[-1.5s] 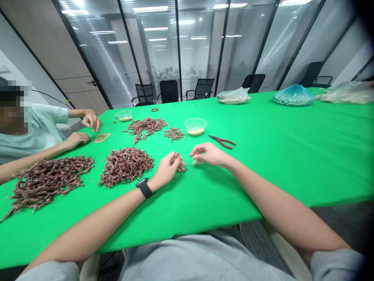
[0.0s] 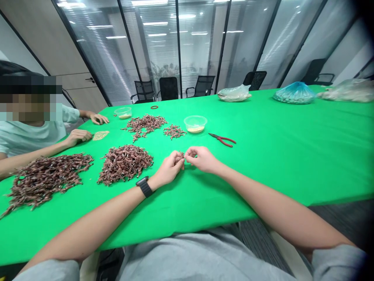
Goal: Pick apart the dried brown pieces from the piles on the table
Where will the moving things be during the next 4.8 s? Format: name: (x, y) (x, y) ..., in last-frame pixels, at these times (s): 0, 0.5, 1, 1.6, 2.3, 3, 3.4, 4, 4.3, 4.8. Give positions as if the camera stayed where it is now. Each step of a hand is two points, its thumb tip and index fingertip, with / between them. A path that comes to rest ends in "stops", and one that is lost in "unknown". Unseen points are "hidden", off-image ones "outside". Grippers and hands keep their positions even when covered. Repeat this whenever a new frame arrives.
left hand: (186, 159)/(183, 161) (187, 160)/(184, 162) (187, 160)/(185, 162) (187, 161)/(186, 162) (187, 160)/(185, 161) (187, 160)/(187, 163) (187, 160)/(189, 164) (185, 158)/(183, 168) (184, 159)/(182, 170) (182, 153)/(184, 156)
right hand: (186, 158)/(185, 159) (186, 159)/(186, 160) (186, 160)/(186, 161) (187, 160)/(187, 162) (185, 158)/(186, 160) (185, 157)/(185, 159) (185, 158)/(186, 152) (186, 161)/(180, 155) (186, 162)/(179, 157) (188, 154)/(184, 151)

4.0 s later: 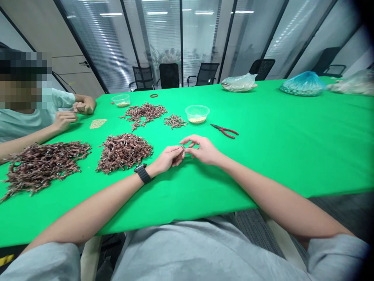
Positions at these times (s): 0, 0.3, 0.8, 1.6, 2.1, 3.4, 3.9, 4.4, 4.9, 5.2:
left hand: (186, 149)/(183, 158) (185, 149)/(182, 160) (183, 143)/(184, 147) stops
right hand: (186, 151)/(180, 145) (186, 152)/(179, 147) (188, 144)/(184, 141) (195, 152)/(194, 150) (198, 154)/(194, 156) (191, 144)/(191, 146) (190, 144)/(191, 146) (189, 141)/(190, 145) (186, 141)/(187, 144) (186, 141)/(186, 144)

